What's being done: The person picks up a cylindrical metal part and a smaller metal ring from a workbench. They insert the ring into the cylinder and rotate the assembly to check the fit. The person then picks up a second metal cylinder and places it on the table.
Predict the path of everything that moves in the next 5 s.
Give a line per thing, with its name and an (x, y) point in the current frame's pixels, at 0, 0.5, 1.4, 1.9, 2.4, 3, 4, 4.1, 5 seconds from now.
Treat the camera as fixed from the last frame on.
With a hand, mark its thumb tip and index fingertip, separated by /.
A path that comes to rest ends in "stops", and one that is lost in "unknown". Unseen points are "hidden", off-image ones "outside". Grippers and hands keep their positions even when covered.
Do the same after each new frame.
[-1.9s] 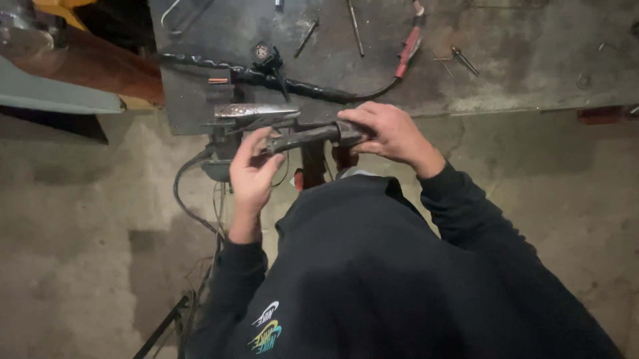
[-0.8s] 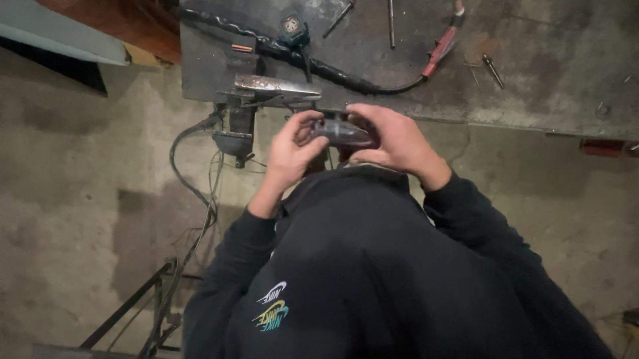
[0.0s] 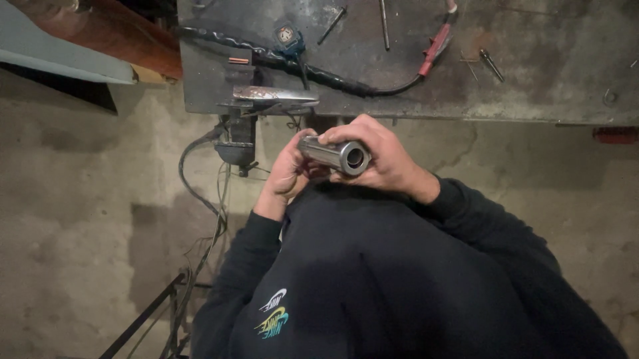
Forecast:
shiny metal cylinder: (335, 155) (339, 154) (340, 159) (341, 157) (338, 161) (340, 162) stops
narrow metal tube with ring end: (305, 144) (305, 146) (304, 148) (304, 148) (304, 150) (308, 152) (308, 156) (308, 156) (372, 166)
left hand: (304, 146)/(311, 132) (292, 154)/(313, 136) (308, 153)/(313, 138) (294, 153)/(313, 139) (299, 161)/(310, 138) (297, 160)/(319, 142) (303, 166)/(318, 147) (303, 165)/(318, 147) (301, 179)/(326, 147)
right hand: (333, 182)/(329, 138) (337, 178)/(334, 138) (343, 188)/(338, 145) (343, 185)/(340, 142) (338, 192)/(334, 146) (335, 191)/(338, 144) (340, 200)/(339, 154) (340, 200)/(338, 154) (346, 197)/(344, 149)

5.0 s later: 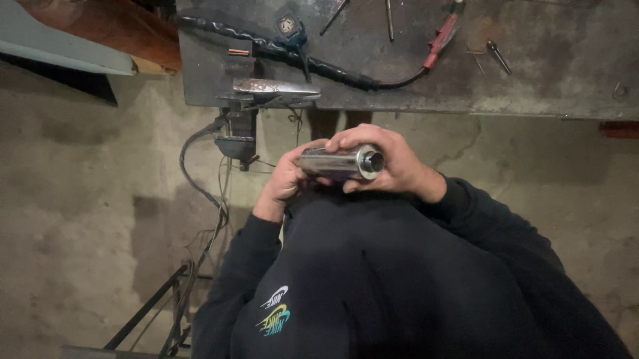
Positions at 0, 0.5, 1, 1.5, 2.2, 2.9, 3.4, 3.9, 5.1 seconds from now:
shiny metal cylinder: (340, 163) (325, 141) (309, 138) (352, 125) (350, 138) (336, 152) (329, 155) (328, 156) (315, 155)
narrow metal tube with ring end: (373, 162) (370, 130) (374, 124) (325, 142) (345, 146) (336, 152) (329, 155) (328, 156) (314, 156)
left hand: (302, 175)/(326, 141) (289, 163)/(298, 127) (275, 159)/(281, 123) (331, 160)/(307, 118) (354, 168)/(328, 126) (349, 172)/(321, 132) (342, 177)/(310, 142) (341, 180)/(312, 166) (323, 177)/(307, 158)
right hand: (346, 194)/(345, 146) (369, 161)/(372, 110) (395, 137)/(392, 108) (394, 114)/(384, 93) (366, 129)/(358, 115) (340, 140)/(322, 132) (334, 146)/(315, 137) stops

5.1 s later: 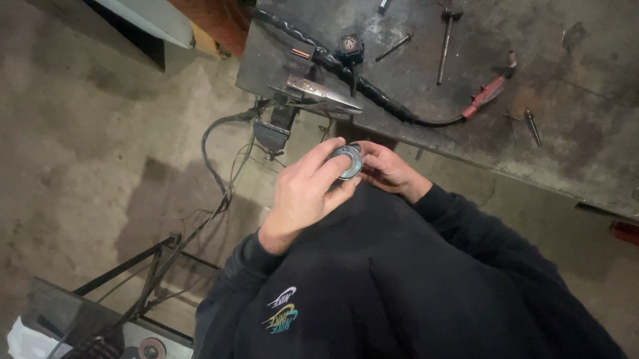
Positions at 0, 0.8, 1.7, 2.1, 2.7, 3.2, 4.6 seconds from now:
shiny metal cylinder: (347, 162) (338, 143) (261, 135) (264, 144) (270, 140) (276, 134) (304, 130)
narrow metal tube with ring end: (345, 163) (310, 139) (285, 150) (278, 169) (287, 159) (298, 149) (352, 137)
left hand: (355, 180)/(348, 158) (322, 154)/(313, 139) (226, 131)/(246, 112) (231, 135)/(260, 115) (239, 133)/(259, 114) (242, 130)/(264, 113) (257, 135)/(264, 118)
right hand: (364, 155)/(349, 148) (374, 148)/(355, 136) (381, 135)/(362, 134) (378, 136)/(362, 135) (375, 138)/(361, 136) (373, 138)/(360, 137) (356, 155)/(359, 128)

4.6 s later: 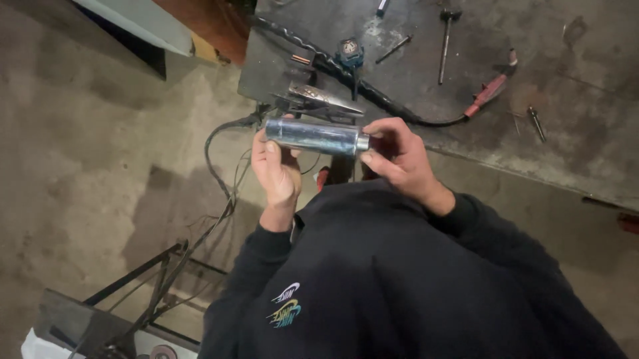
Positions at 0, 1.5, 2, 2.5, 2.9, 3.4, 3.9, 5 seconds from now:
shiny metal cylinder: (315, 137) (360, 164) (360, 168) (361, 168) (361, 169) (359, 168) (360, 144) (368, 137)
narrow metal tube with ring end: (362, 142) (359, 169) (360, 172) (361, 171) (360, 173) (357, 172) (359, 138) (369, 124)
left hand: (268, 143)/(274, 126) (367, 192)/(343, 150) (368, 194)/(345, 153) (368, 194)/(345, 153) (367, 193)/(345, 154) (365, 194)/(343, 155) (369, 168)/(341, 124) (374, 156)/(347, 112)
right hand: (366, 160)/(368, 133) (375, 156)/(370, 135) (382, 158)/(369, 139) (377, 159)/(369, 141) (379, 159)/(370, 142) (376, 161)/(371, 142) (365, 168)/(353, 151) (378, 163)/(359, 169)

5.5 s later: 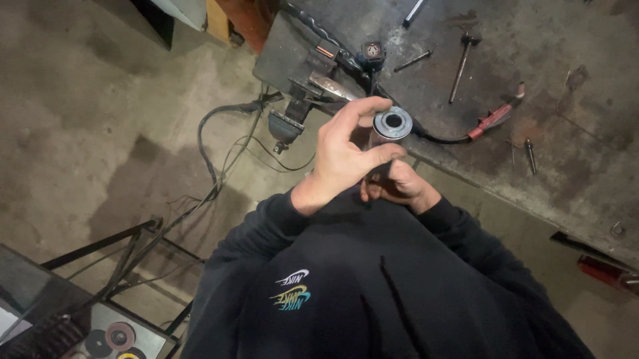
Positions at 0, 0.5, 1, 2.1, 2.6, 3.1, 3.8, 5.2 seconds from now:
shiny metal cylinder: (388, 135) (392, 142) (388, 150) (375, 176) (389, 155) (391, 152) (396, 134) (373, 98)
narrow metal tube with ring end: (393, 122) (398, 132) (390, 146) (376, 177) (370, 184) (368, 182) (383, 161) (380, 133)
left hand: (398, 151)/(381, 102) (401, 157)/(387, 109) (398, 164)/(394, 115) (390, 193)/(388, 146) (379, 199)/(382, 156) (377, 198)/(377, 155) (393, 176)/(382, 131) (378, 161)/(363, 118)
right hand: (383, 167)/(374, 180) (383, 165)/(374, 183) (385, 163)/(365, 143) (379, 150)/(365, 150) (412, 133)/(395, 126) (419, 129)/(400, 122) (419, 105)/(401, 98) (381, 58)/(360, 56)

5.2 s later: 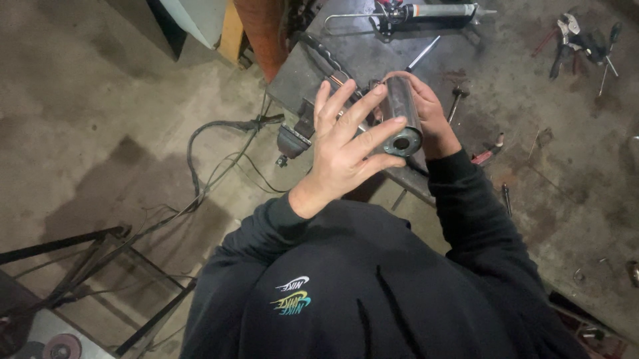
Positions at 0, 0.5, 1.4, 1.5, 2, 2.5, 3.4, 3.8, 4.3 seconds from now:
shiny metal cylinder: (399, 113) (399, 118) (384, 111) (389, 107) (398, 109) (396, 112) (393, 113) (384, 109) (291, 126)
narrow metal tube with ring end: (401, 144) (408, 141) (369, 124) (364, 121) (357, 124) (356, 124) (357, 121) hidden hidden
left hand: (403, 163)/(400, 121) (408, 165)/(406, 121) (376, 143)/(367, 94) (367, 142)/(362, 93) (361, 144)/(357, 94) (365, 144)/(355, 95) (364, 139)/(354, 94) (348, 134)/(340, 117) (264, 166)/(256, 153)
right hand: (404, 84)/(385, 80) (384, 112)/(377, 91) (408, 105)/(393, 88) (415, 102)/(404, 87) (442, 102)/(432, 89) (437, 105)/(426, 90) (435, 109)/(424, 96) (425, 103)/(419, 91) (333, 108)/(329, 102)

